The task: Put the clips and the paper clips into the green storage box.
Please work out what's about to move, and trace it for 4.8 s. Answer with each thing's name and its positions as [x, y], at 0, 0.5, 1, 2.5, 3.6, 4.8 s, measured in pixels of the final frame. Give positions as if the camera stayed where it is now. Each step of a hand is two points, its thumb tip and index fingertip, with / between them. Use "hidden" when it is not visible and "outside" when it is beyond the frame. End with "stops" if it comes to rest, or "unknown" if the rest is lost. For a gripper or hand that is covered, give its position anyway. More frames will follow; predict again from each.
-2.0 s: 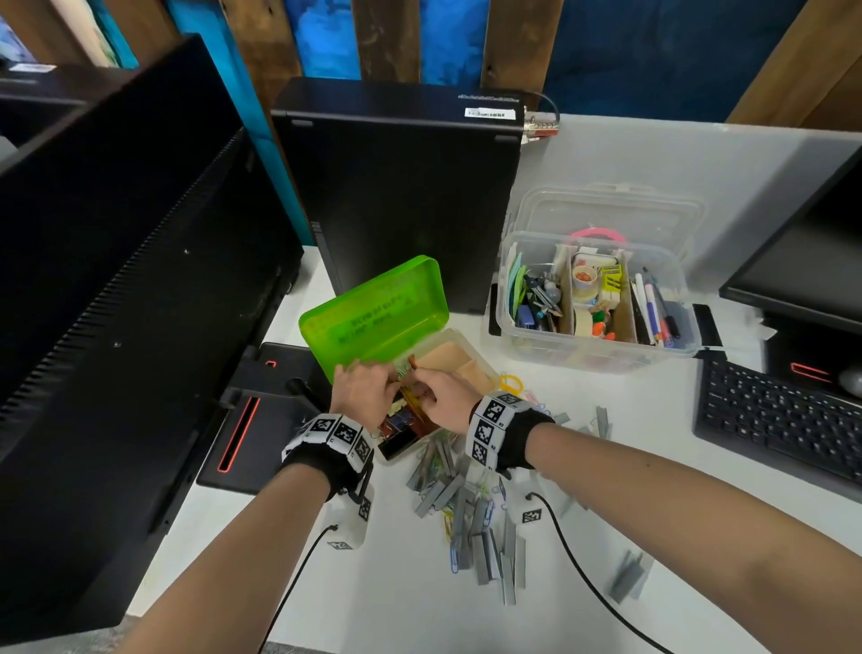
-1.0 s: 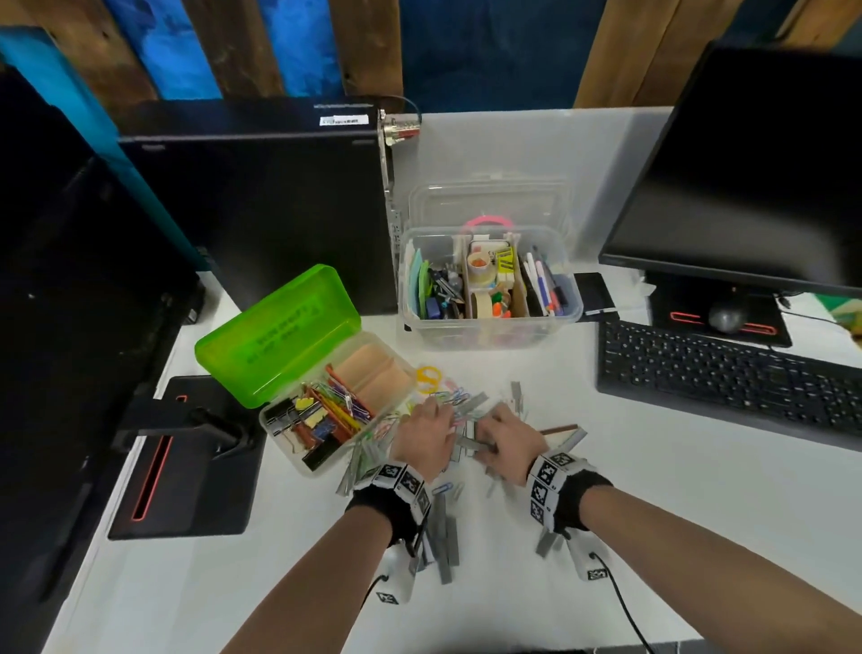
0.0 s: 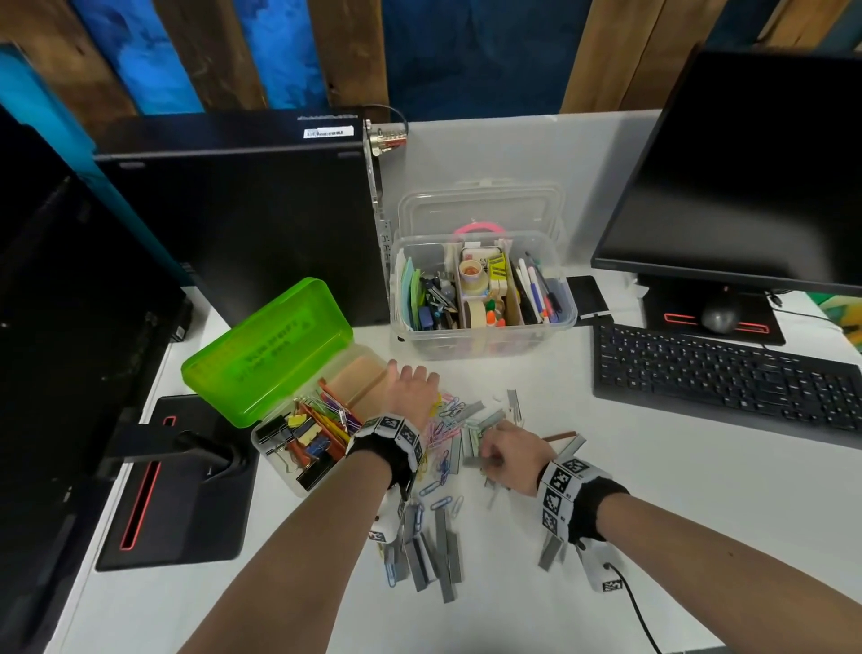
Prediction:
small yellow-handled scissors: [442, 393] [462, 399] [463, 405] [465, 415] [439, 315] hidden
short brown pencil: [558, 437] [558, 437] [558, 437] [558, 437] [558, 437] [535, 443]
left hand: [419, 395]/[428, 377] [461, 397]/[455, 392] [464, 424]/[457, 396] [453, 399]/[469, 393] [410, 345]/[410, 312] [459, 431]/[470, 421]
right hand: [486, 463]/[483, 454] [471, 407]/[467, 392] [467, 401]/[469, 402] [486, 421]/[481, 431] [447, 301]/[435, 301] [540, 425]/[524, 418]

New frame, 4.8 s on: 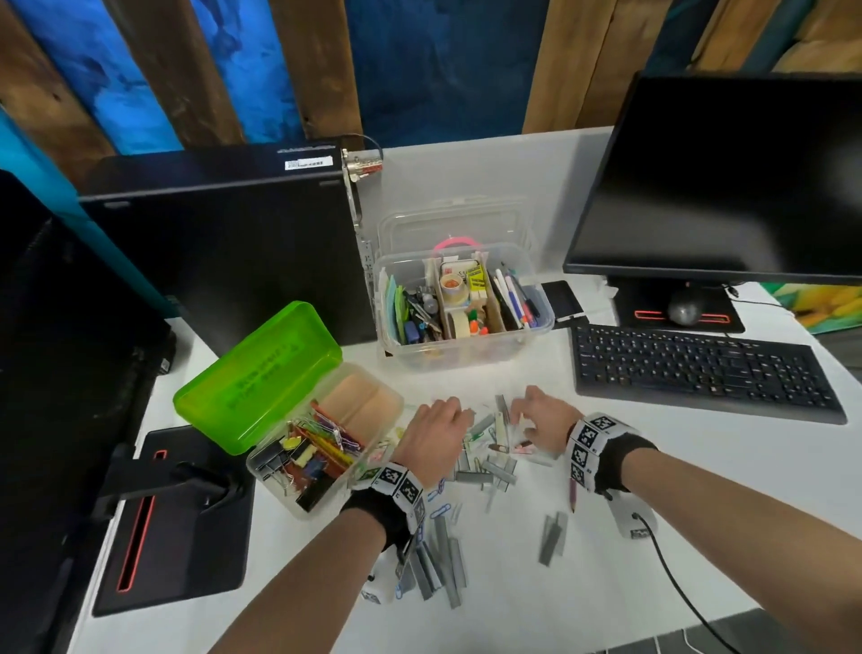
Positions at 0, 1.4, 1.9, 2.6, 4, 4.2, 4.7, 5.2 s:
short red pencil: [572, 495] [563, 482] [538, 442] [499, 382] [513, 311] [513, 305] hidden hidden
left hand: [453, 439]/[462, 428] [465, 428]/[470, 414] [393, 389]/[398, 380] [429, 392]/[435, 381] [473, 335]/[475, 326] [472, 332]/[476, 326] [487, 417]/[485, 415] [454, 422]/[450, 421]
right hand: [528, 425]/[513, 421] [566, 472]/[552, 464] [515, 434]/[498, 424] [489, 388]/[498, 396] [521, 299]/[502, 309] [526, 292]/[496, 295] [510, 407]/[507, 404] [493, 426]/[510, 425]

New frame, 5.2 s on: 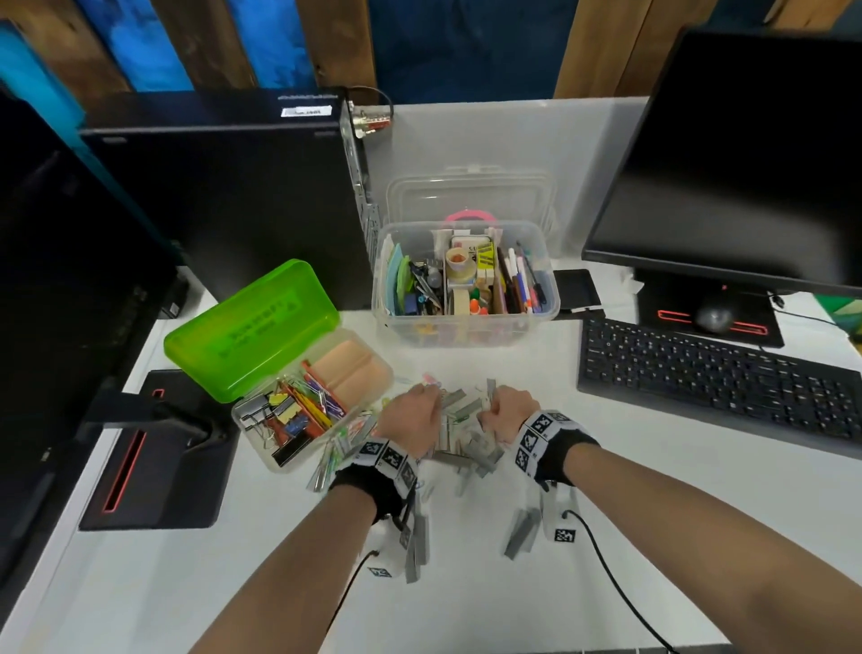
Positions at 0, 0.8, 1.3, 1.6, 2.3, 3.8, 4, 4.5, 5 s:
white drawing compass: hidden hidden hidden hidden hidden [405, 416] [399, 411] [316, 389] hidden
left hand: [439, 400]/[437, 399] [425, 438]/[430, 403] [384, 442]/[371, 428] [401, 419]/[402, 409] [364, 439]/[375, 430] [400, 389]/[392, 385] [394, 393]/[389, 386] [303, 373]/[302, 370] [315, 386]/[316, 390]
right hand: [482, 410]/[498, 412] [467, 397]/[476, 400] [453, 395]/[460, 396] [455, 398]/[464, 399] [451, 411]/[458, 408] [410, 405]/[397, 397] [403, 405]/[396, 391] [377, 386]/[375, 380] [385, 395]/[379, 391]

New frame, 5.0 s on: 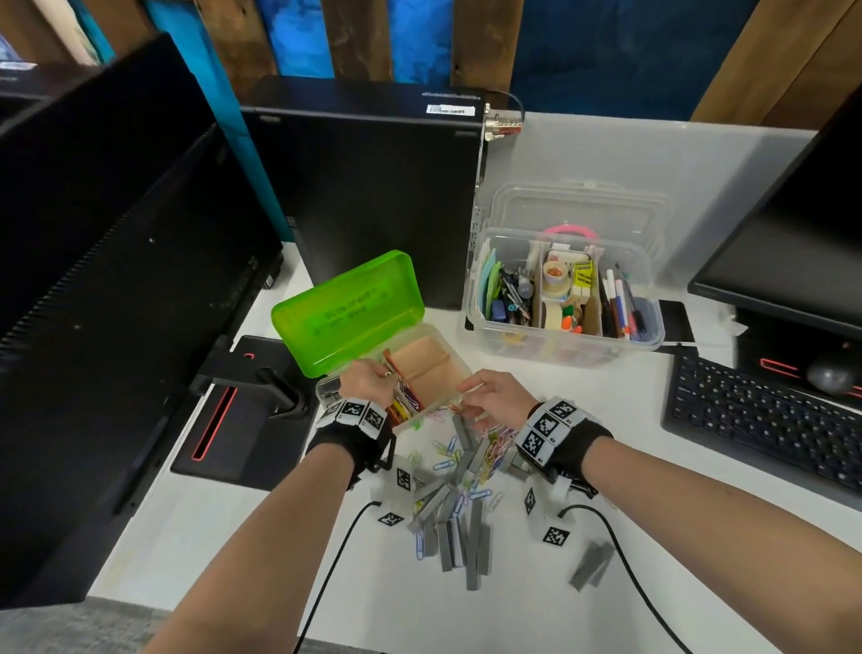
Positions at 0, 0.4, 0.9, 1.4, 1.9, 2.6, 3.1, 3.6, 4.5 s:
heap of coloured paper clips: [490, 450] [490, 450] [495, 456] [490, 458] [499, 437] [499, 437] [503, 434] [506, 436] [499, 443]
left hand: [395, 376]/[395, 380] [422, 386]/[420, 381] [476, 445]/[454, 405] [471, 442]/[459, 402] [474, 434]/[457, 395] [473, 440]/[432, 404] [500, 461]/[463, 415] [500, 413]/[463, 376] [514, 455]/[484, 410]
right hand: [466, 398]/[459, 392] [495, 404]/[486, 400] [503, 431]/[485, 410] [485, 399]/[455, 377] [467, 365]/[463, 365] [467, 363]/[463, 368] [467, 367]/[463, 373] [478, 362]/[465, 373] [495, 423]/[489, 398]

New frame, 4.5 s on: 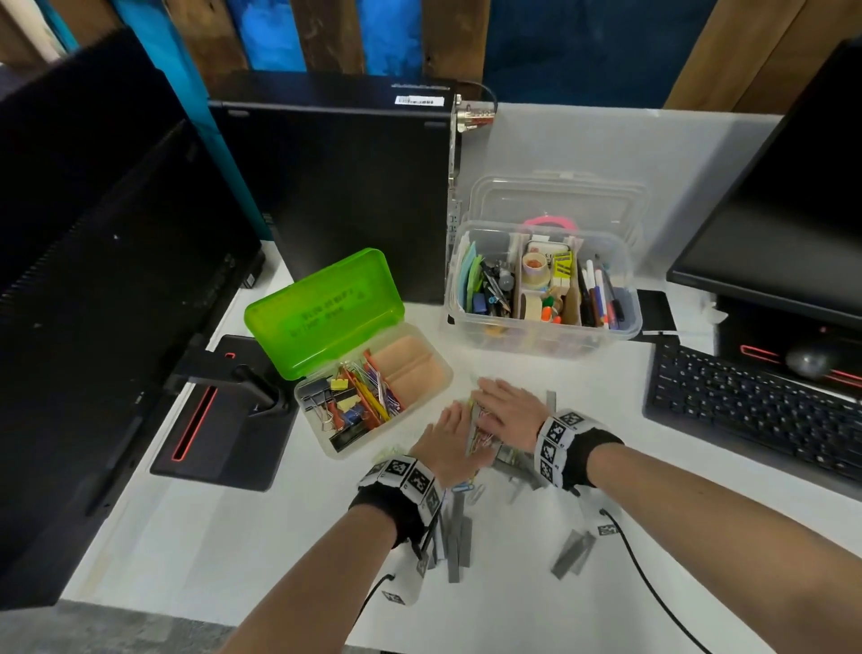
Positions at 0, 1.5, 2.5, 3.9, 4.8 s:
bunch of long grey staple strips: [455, 538] [462, 486] [503, 454] [491, 451] [491, 451]
heap of coloured paper clips: [477, 434] [493, 395] stops
left hand: [495, 447]/[466, 403] [469, 483]/[453, 479] [482, 488]/[475, 483] [516, 427]/[521, 410] [507, 407]/[522, 390]
right hand: [477, 416]/[472, 391] [515, 506]/[498, 496] [526, 476]/[525, 473] [547, 425]/[546, 425] [554, 412]/[552, 419]

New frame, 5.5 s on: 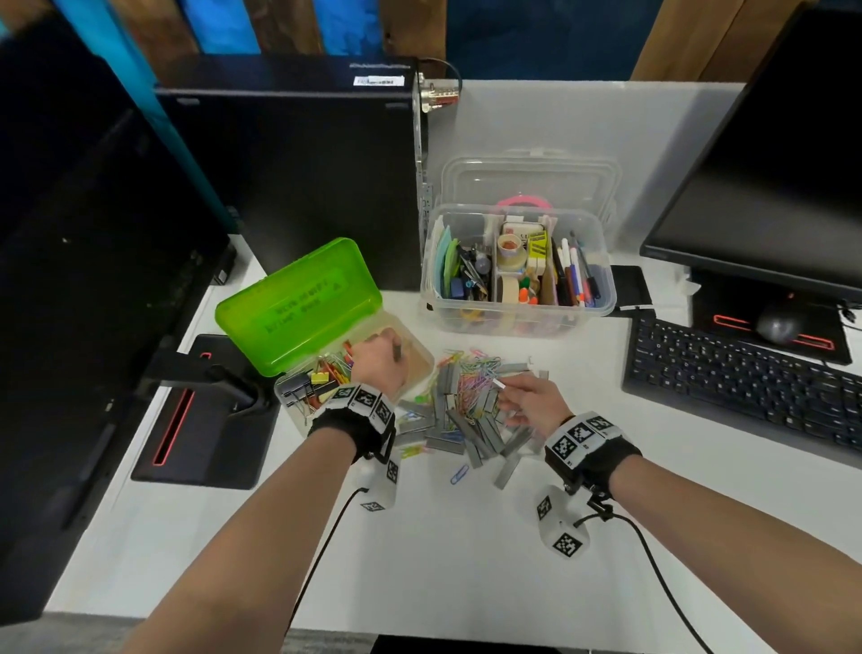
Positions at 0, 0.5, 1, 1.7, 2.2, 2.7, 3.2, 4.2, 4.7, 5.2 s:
short silver staple strip: [498, 384] [488, 385] [487, 383] [479, 388] [481, 388] [478, 389] [480, 387] [488, 392] [478, 395] [480, 393]
left hand: [407, 342]/[400, 351] [391, 365]/[396, 359] [377, 373]/[393, 371] [385, 390]/[389, 389] [387, 376]/[398, 373] [395, 395]/[402, 389] [385, 391]/[393, 393] [436, 389]/[434, 385] [404, 348]/[399, 344] [398, 372]/[406, 352]
right hand: [505, 390]/[497, 382] [496, 390]/[489, 382] [494, 387]/[485, 379] [487, 395]/[477, 386] [488, 393]/[479, 384] [486, 394]/[476, 386] [489, 393]/[479, 381] [493, 397]/[490, 390] [483, 399]/[480, 393] [486, 400]/[483, 392]

